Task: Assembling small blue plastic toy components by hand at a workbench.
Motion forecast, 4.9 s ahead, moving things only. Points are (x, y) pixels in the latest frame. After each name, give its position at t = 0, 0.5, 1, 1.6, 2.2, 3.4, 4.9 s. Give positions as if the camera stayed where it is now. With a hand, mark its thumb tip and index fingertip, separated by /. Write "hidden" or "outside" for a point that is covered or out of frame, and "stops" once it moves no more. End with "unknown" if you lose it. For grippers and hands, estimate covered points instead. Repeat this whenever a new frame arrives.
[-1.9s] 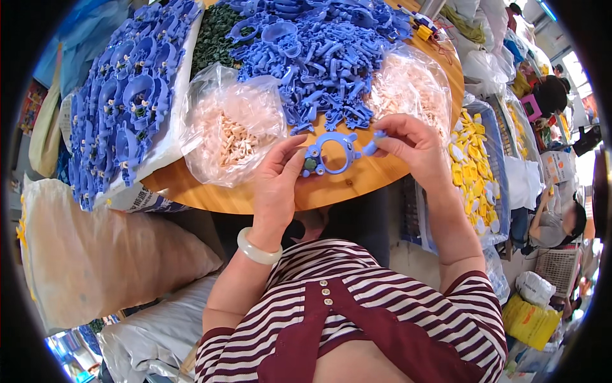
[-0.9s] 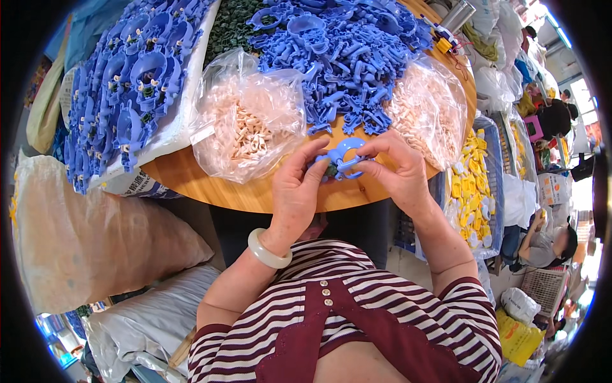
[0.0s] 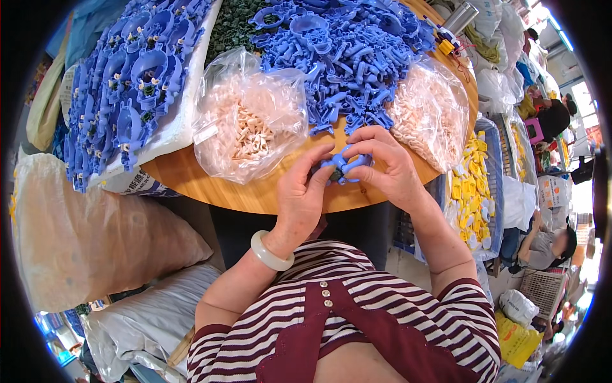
blue ring-shaped toy body with green insert: (345, 165) (346, 166) (352, 175) (344, 160) stops
small blue toy limb: hidden hidden (382, 124) (381, 115) (352, 183) (343, 178) hidden
right hand: (352, 176)/(350, 153) (349, 179)/(344, 149) (356, 137)/(347, 119) (384, 121)/(376, 110) (364, 190)/(359, 178) (354, 187)/(352, 177) (343, 157)/(360, 121)

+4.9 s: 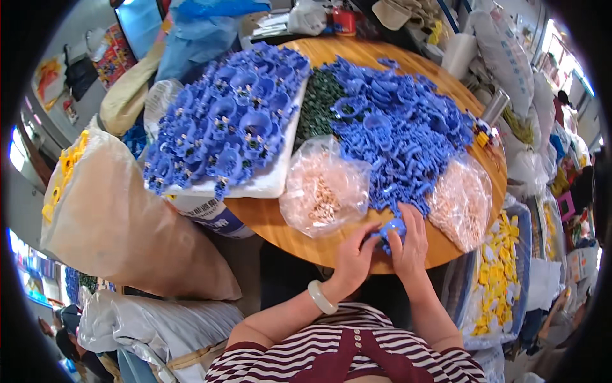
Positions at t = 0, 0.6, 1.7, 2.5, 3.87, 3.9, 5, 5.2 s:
blue ring-shaped toy body with green insert: (391, 232) (380, 223) (218, 75) hidden hidden hidden hidden hidden
blue ring-shaped toy shell: (378, 128) (378, 128) (378, 128) (378, 128) (370, 237) (371, 237) (353, 230) (355, 225)
small dark green plastic insert: hidden hidden hidden hidden hidden hidden (388, 207) (396, 225)
left hand: (375, 237)/(377, 223) (356, 212)/(362, 199) (217, 89)/(221, 68) (345, 233)/(360, 225) (358, 234)/(357, 209) (360, 237)/(359, 210) (345, 230)/(356, 217) (347, 224)/(356, 208)
right hand: (389, 231)/(405, 205) (439, 220)/(430, 198) (411, 221)/(411, 211) (421, 195)/(420, 186) (376, 153)/(373, 148) (367, 148)/(363, 142) (389, 211)/(386, 204) (396, 231)/(394, 222)

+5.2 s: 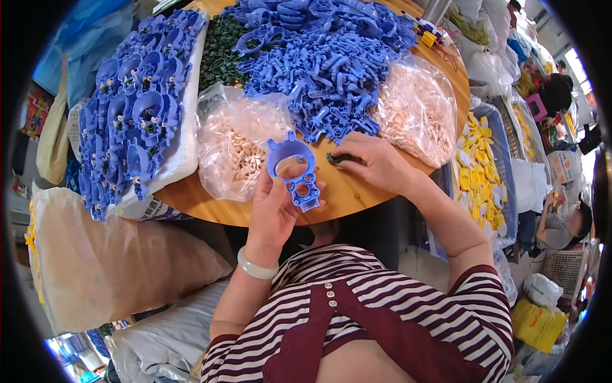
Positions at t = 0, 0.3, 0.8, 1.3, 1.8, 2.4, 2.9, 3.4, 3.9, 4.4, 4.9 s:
blue ring-shaped toy shell: (295, 170) (299, 174) (312, 173) (317, 171) (318, 171) (319, 176) (315, 173) (312, 191) (276, 209) (293, 197) (307, 188)
small dark green plastic insert: (342, 158) (345, 157) (349, 167) (326, 191) (327, 193) (321, 201) (319, 199) (311, 215) (275, 231) (291, 219) (306, 210)
small pale pink plastic lever: hidden hidden hidden hidden hidden hidden hidden hidden hidden (301, 138) (323, 165)
left hand: (276, 178)/(286, 153) (284, 179)/(290, 156) (300, 178)/(304, 156) (311, 180)/(303, 153) (313, 183)/(302, 152) (311, 193)/(303, 157) (299, 186)/(301, 157) (294, 201)/(298, 173) (256, 220)/(263, 193) (265, 208)/(280, 179) (283, 195)/(294, 170)
right hand: (344, 165)/(339, 154) (353, 166)/(343, 152) (357, 173)/(352, 161) (339, 195)/(332, 186) (336, 195)/(332, 182) (332, 211)/(331, 198) (337, 214)/(323, 201) (335, 166)/(323, 155) (264, 166)/(256, 162) (305, 141)/(287, 131) (330, 163)/(327, 157)

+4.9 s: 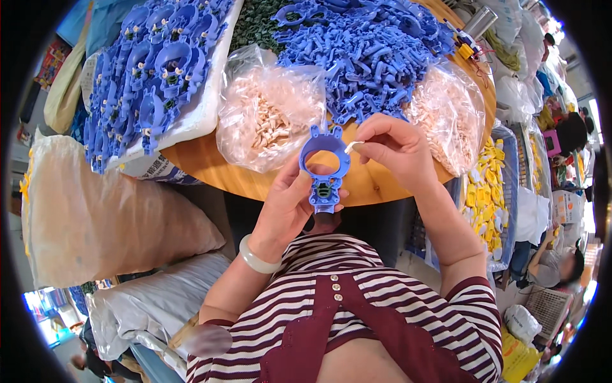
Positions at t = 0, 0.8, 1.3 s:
blue ring-shaped toy shell: (325, 169) (329, 186) (338, 178)
small dark green plastic insert: (324, 191) (330, 206) (331, 198)
small pale pink plastic lever: (353, 146) (324, 190) (326, 187)
left hand: (304, 169)/(318, 147) (319, 181)/(336, 159) (315, 175)/(337, 154)
right hand: (361, 146)/(359, 139) (348, 204)/(332, 195) (392, 159)/(383, 146)

